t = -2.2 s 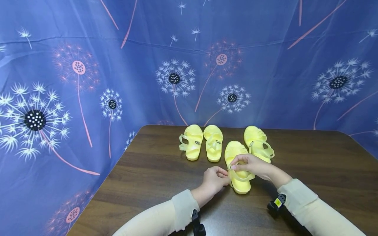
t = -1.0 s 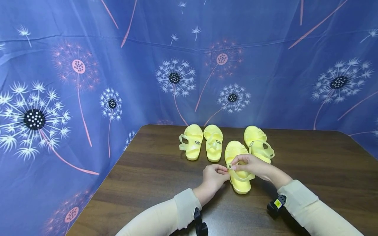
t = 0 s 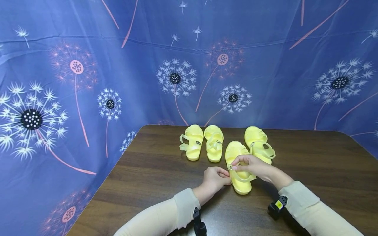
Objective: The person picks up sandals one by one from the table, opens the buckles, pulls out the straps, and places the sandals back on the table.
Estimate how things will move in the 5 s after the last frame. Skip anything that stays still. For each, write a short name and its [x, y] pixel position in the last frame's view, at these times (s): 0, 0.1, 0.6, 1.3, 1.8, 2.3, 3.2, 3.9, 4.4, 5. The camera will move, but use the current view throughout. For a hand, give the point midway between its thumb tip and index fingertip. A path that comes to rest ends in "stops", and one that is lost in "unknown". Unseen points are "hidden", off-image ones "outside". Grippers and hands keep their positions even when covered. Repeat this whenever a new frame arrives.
left hand: [235, 181] [235, 181] [235, 180] [236, 180] [235, 179] [236, 177] [235, 168] [235, 164] [235, 165] [235, 168]

